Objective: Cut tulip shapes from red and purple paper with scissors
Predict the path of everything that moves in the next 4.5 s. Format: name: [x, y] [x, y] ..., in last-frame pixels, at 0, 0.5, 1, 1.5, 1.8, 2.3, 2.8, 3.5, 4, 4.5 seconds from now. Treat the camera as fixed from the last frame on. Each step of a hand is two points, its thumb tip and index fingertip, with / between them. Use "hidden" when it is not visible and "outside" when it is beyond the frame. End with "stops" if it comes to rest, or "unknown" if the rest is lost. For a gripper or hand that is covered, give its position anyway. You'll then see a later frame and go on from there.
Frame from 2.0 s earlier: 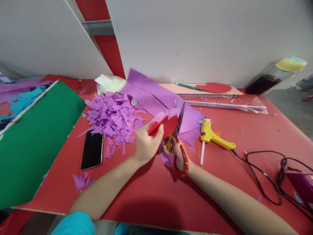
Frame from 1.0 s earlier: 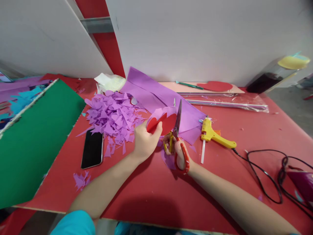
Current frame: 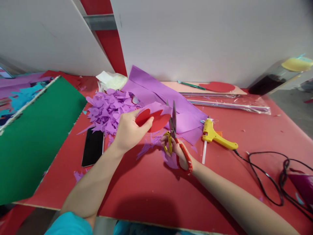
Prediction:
scissors with red and yellow handles: [174, 135] [173, 135] [173, 135] [173, 136] [173, 136] [171, 137] [170, 139] [166, 141] stops
red tulip template stacked with purple paper: [154, 119] [154, 120] [156, 122] [156, 123] [156, 122] [151, 122] [145, 121] [140, 123] [139, 122] [142, 126]
left hand: [152, 118]/[148, 125] [153, 119]/[152, 123] [154, 122]/[149, 130] [154, 121]/[152, 129] [153, 121]/[150, 129] [148, 120]/[145, 126] [144, 120]/[145, 105] [137, 121]/[144, 103] [138, 122]/[144, 103] [141, 127]/[149, 105]
right hand: [174, 144]/[163, 142] [173, 147]/[161, 142] [172, 146]/[162, 143] [174, 144]/[162, 145] [175, 145]/[162, 146] [175, 147]/[163, 153] [171, 145]/[172, 160] [163, 150]/[173, 160] [168, 147]/[171, 158] [166, 150]/[172, 157]

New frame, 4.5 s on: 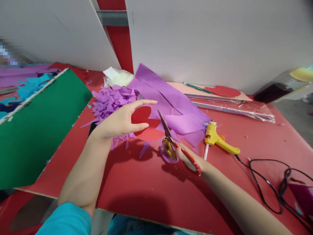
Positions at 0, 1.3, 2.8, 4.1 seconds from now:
red tulip template stacked with purple paper: [148, 123] [151, 126] [148, 128] [151, 133]
left hand: [147, 124]/[157, 102] [149, 127]/[158, 103] [150, 128]/[147, 126] [150, 134]/[147, 133]
right hand: [170, 148]/[175, 156] [176, 145]/[177, 156] [172, 146]/[177, 154] [174, 148]/[179, 158]

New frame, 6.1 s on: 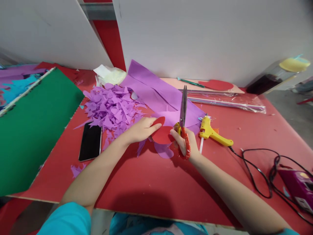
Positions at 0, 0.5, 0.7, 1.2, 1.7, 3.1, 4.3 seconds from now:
scissors with red and yellow handles: [182, 125] [184, 127] [185, 127] [185, 129] [186, 128] [186, 130] [206, 117]
red tulip template stacked with purple paper: [161, 131] [161, 129] [161, 128] [161, 129] [159, 130] [159, 130] [159, 121]
left hand: [163, 125]/[160, 132] [162, 120]/[159, 128] [160, 117]/[157, 124] [165, 132]/[164, 142] [166, 133]/[162, 144] [166, 134]/[161, 146] [166, 127]/[154, 144]
right hand: [169, 130]/[175, 137] [169, 133]/[173, 137] [169, 133]/[173, 137] [170, 133]/[172, 136] [170, 132]/[173, 139] [169, 133]/[172, 139] [174, 128]/[185, 127]

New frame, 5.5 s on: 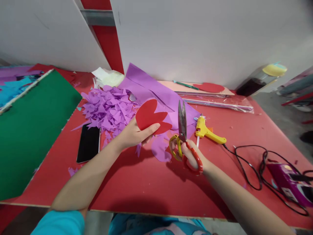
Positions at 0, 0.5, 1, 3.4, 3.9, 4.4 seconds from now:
scissors with red and yellow handles: [183, 138] [178, 142] [178, 143] hidden [174, 145] [174, 146]
red tulip template stacked with purple paper: [153, 118] [152, 120] [157, 125] [154, 126] stops
left hand: [159, 125]/[149, 139] [159, 126]/[148, 142] [161, 131]/[153, 142] [158, 133]/[142, 147] [158, 135]/[143, 145] [160, 136]/[149, 146]
right hand: [180, 143]/[176, 151] [184, 155]/[170, 155] [187, 158]/[169, 153] unknown

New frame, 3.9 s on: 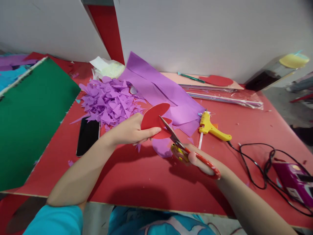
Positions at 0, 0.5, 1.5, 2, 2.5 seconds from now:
scissors with red and yellow handles: [177, 141] [177, 143] [176, 143] [181, 134] [203, 133]
red tulip template stacked with purple paper: [156, 121] [157, 122] [157, 123] [156, 114] [171, 135]
left hand: [159, 131]/[144, 141] [162, 132]/[150, 142] [162, 134]/[151, 144] [163, 122]/[153, 135] [177, 142]/[173, 149]
right hand: [184, 153]/[186, 161] [193, 156]/[178, 161] [188, 151]/[188, 162] [188, 142]/[178, 155] [179, 138]/[189, 139]

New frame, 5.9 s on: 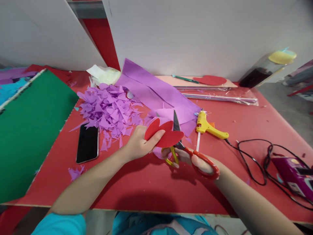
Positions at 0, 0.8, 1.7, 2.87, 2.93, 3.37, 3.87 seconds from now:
scissors with red and yellow handles: [178, 144] [174, 148] [172, 151] [172, 150] [172, 150] [172, 149] [173, 144]
left hand: [163, 131]/[153, 147] [164, 135]/[162, 154] [164, 138]/[164, 151] [163, 137]/[159, 149] [163, 137]/[160, 149] [164, 136]/[160, 149] [162, 131]/[157, 146]

